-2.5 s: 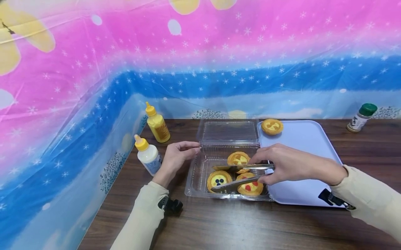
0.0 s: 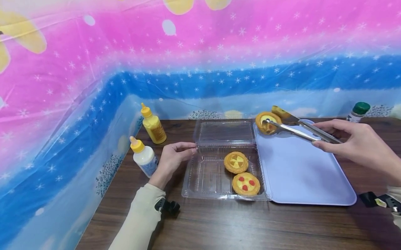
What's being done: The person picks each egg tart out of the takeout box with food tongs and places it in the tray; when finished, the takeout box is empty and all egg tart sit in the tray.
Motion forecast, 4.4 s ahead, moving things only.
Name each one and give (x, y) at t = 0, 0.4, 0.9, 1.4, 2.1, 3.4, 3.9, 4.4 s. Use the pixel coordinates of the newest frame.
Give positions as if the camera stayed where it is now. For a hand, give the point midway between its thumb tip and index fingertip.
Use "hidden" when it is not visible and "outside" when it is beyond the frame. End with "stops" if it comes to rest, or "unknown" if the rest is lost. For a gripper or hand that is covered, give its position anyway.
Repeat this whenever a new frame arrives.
metal food tongs: (303, 130) (321, 127) (331, 128) (331, 132) (330, 134) (317, 128) (291, 142) (276, 157)
egg tart with blueberries: (268, 123) (285, 114) (298, 115) (301, 121) (302, 124) stops
right hand: (304, 135) (317, 130) (327, 131) (327, 134) (328, 137) (312, 132) (289, 146) (272, 159)

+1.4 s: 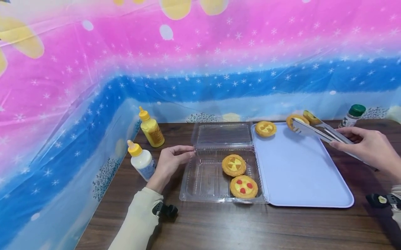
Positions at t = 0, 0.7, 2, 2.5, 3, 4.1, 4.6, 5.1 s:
metal food tongs: (328, 134) (327, 136) (314, 130) (288, 145) (273, 159) (259, 171) (256, 170) (251, 169)
right hand: (324, 136) (325, 139) (309, 134) (286, 148) (269, 161) (257, 173) (254, 172) (250, 172)

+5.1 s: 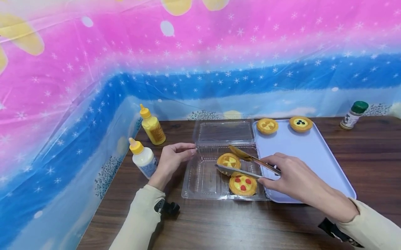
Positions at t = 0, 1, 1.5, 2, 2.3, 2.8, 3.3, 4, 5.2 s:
metal food tongs: (253, 167) (250, 166) (255, 160) (267, 149) (277, 144) (290, 139) (296, 141) (297, 144) (295, 147)
egg tart with mango pieces: (229, 164) (227, 164) (230, 155) (240, 140) (249, 135) (264, 129) (271, 132) (274, 136) (272, 141)
right hand: (252, 169) (249, 169) (256, 163) (269, 155) (279, 149) (291, 145) (296, 146) (296, 149) (295, 152)

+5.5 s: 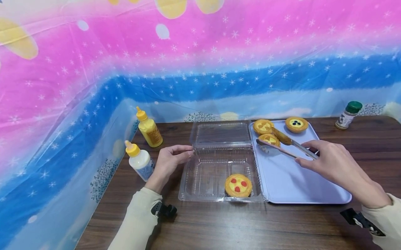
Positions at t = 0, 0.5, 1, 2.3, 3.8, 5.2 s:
metal food tongs: (291, 147) (297, 143) (291, 144) (268, 174) (262, 177) (280, 159)
egg tart with strawberries: (238, 186) (238, 186) (238, 186) (238, 186) (237, 185) (247, 160)
right hand: (292, 153) (298, 148) (291, 148) (267, 172) (262, 176) (282, 160)

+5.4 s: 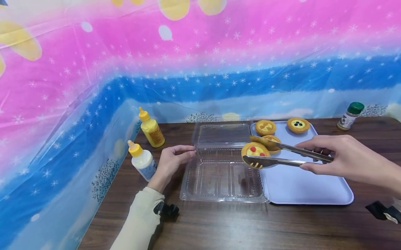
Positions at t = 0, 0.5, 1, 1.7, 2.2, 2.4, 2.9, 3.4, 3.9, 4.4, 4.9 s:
metal food tongs: (289, 155) (306, 147) (323, 143) (328, 146) (330, 146) (331, 147) (337, 143) (356, 139) (367, 137) (373, 142) (376, 144)
egg tart with strawberries: (255, 154) (272, 144) (290, 138) (300, 141) (302, 142) stops
right hand: (291, 157) (307, 150) (320, 146) (326, 149) (329, 150) (330, 150) (335, 147) (352, 141) (366, 144) (371, 148) (376, 151)

